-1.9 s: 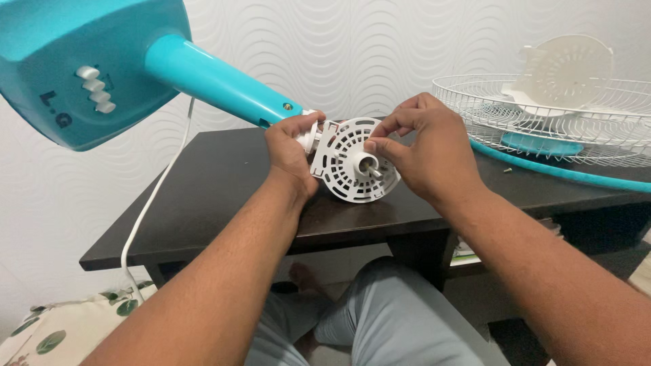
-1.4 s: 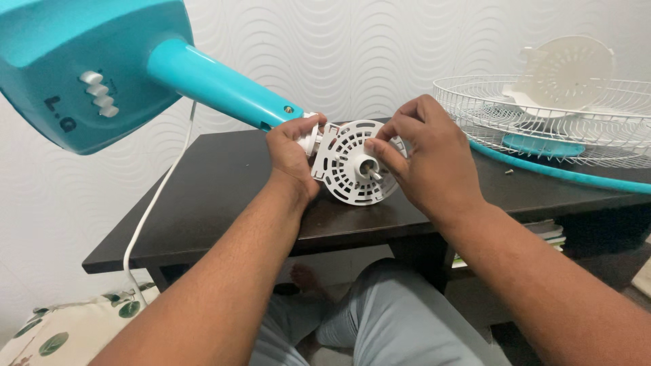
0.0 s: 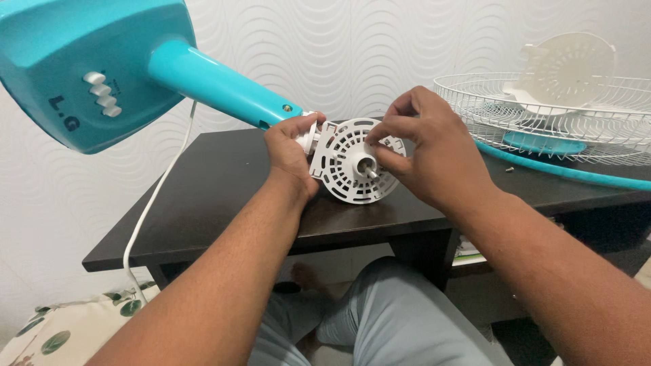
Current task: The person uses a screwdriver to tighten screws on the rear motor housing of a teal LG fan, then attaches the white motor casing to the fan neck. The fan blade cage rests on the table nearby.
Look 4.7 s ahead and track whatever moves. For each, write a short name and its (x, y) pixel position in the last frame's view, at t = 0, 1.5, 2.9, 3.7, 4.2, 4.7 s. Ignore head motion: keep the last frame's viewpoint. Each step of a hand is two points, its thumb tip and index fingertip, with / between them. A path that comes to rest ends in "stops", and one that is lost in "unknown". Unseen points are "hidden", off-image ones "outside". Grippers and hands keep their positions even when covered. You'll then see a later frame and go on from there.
teal LG table fan with white motor casing: (195, 74) (192, 72) (185, 67) (182, 70) stops
yellow-handled screwdriver: hidden hidden hidden (431, 167) (429, 151) (418, 149)
right hand: (374, 157)/(373, 142) (379, 149)/(392, 147) (379, 141)/(387, 143) (441, 172)/(451, 175) (423, 158)/(427, 138) (404, 156)/(419, 143)

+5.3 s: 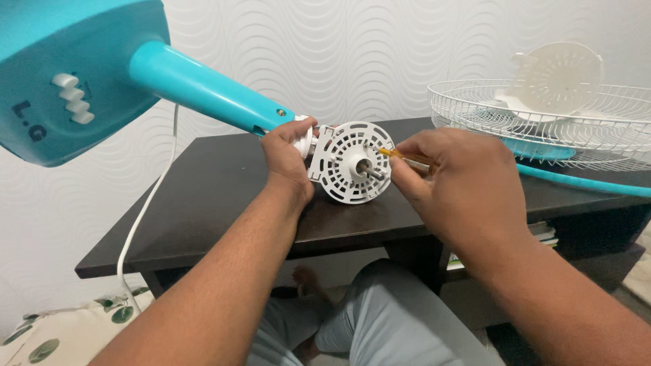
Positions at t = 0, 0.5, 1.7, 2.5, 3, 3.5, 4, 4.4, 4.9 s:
yellow-handled screwdriver: (404, 158) (408, 156) (391, 154) (400, 156) (393, 152) (390, 151) (407, 146) stops
right hand: (391, 162)/(400, 151) (395, 163)/(414, 150) (399, 157)/(420, 167) (413, 137)/(425, 157) (402, 153)/(412, 150) (400, 150)/(418, 156) (404, 150)/(423, 142) (399, 153)/(417, 136) (392, 151)/(415, 140)

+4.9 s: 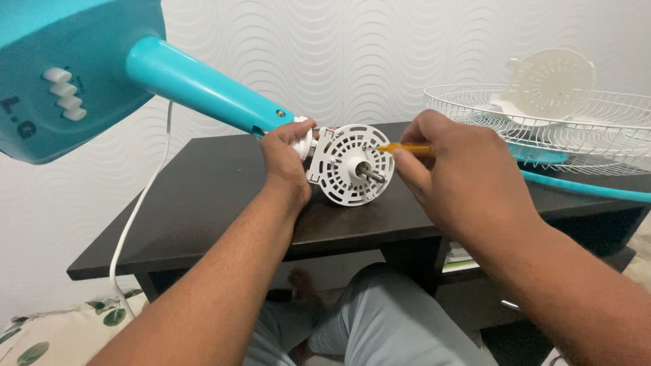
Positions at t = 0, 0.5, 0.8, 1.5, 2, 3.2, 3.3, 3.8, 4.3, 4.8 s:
yellow-handled screwdriver: (404, 148) (395, 151) (401, 160) (405, 154) (404, 158) (396, 155) (395, 155) stops
right hand: (389, 151)/(412, 141) (403, 149)/(428, 150) (393, 167)/(418, 146) (391, 154)/(415, 147) (390, 162)/(410, 150) (394, 163)/(405, 153) (394, 167)/(400, 166) (387, 169)/(396, 155) (396, 160)/(394, 174) (404, 179)/(405, 163)

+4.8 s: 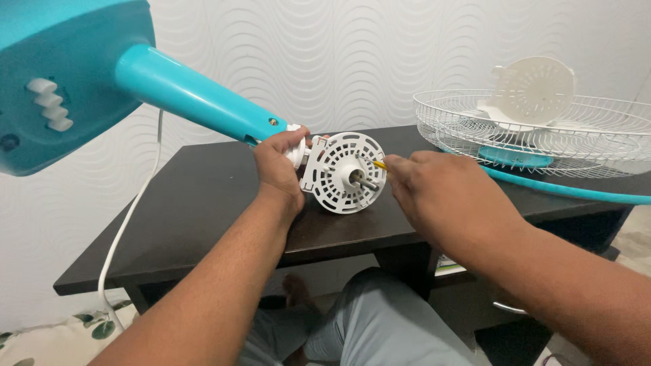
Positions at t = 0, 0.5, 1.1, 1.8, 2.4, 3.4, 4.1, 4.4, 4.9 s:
teal LG table fan with white motor casing: (167, 83) (167, 84) (166, 84) (166, 92) (162, 95) (163, 117) (167, 130) stops
yellow-handled screwdriver: (381, 165) (376, 160) (374, 163) (385, 161) (419, 182) stops
left hand: (299, 130)/(304, 130) (298, 130)/(304, 129) (298, 131)/(305, 130) (289, 129)/(298, 129) (288, 131)/(299, 130) (278, 130)/(291, 131) (271, 134)/(288, 129) stops
right hand: (393, 184)/(394, 168) (386, 162)/(383, 169) (377, 164)/(377, 164) (395, 159)/(375, 173) (415, 191)/(423, 186) (418, 191)/(427, 193) stops

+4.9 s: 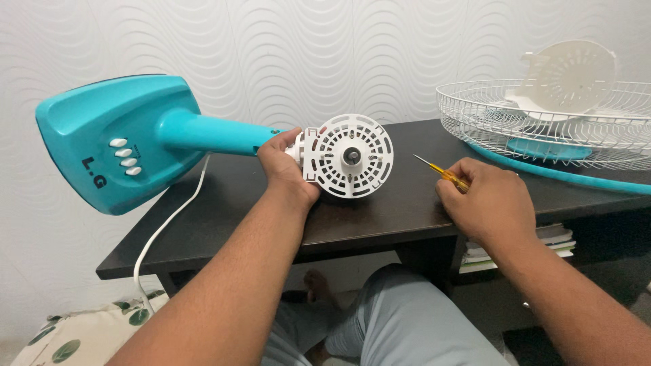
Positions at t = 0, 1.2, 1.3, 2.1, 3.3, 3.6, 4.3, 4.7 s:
teal LG table fan with white motor casing: (196, 133) (189, 139) (188, 139) (186, 140) (188, 86) (189, 82) stops
yellow-handled screwdriver: (441, 171) (400, 151) (393, 145) (384, 152) (386, 156) (387, 158) (389, 157) (388, 162)
left hand: (293, 131)/(309, 126) (300, 134)/(307, 133) (300, 133)/(310, 131) (300, 131)/(313, 129) (312, 124)/(317, 119) (314, 132)/(317, 122) stops
right hand: (443, 184)/(453, 186) (411, 157)/(408, 154) (404, 150)/(397, 154) (387, 154)/(387, 144) (387, 159)/(392, 155) (396, 167)/(405, 159) (394, 151)/(399, 156) (389, 161)/(392, 161)

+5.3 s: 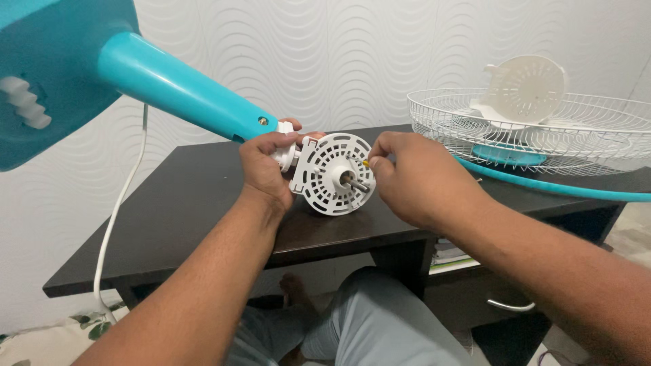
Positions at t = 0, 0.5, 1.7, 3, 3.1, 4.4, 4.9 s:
teal LG table fan with white motor casing: (155, 77) (158, 75) (160, 86) (147, 106) (146, 115) (133, 144) (135, 144)
yellow-handled screwdriver: (366, 163) (394, 174) (468, 179) (388, 163) (394, 155) (298, 122) (321, 138)
small metal screw: (479, 180) (479, 180) hidden (370, 177) hidden hidden hidden
left hand: (290, 136)/(293, 122) (295, 133)/(299, 120) (291, 133)/(297, 126) (275, 126)/(284, 126) (268, 127)/(280, 126) (256, 130)/(265, 129) (259, 129)/(267, 130)
right hand: (374, 159)/(377, 165) (376, 173)/(388, 169) (478, 193)/(478, 186) (374, 173)/(384, 195) (373, 170)/(380, 195) (293, 139)/(306, 124) (305, 157)/(312, 149)

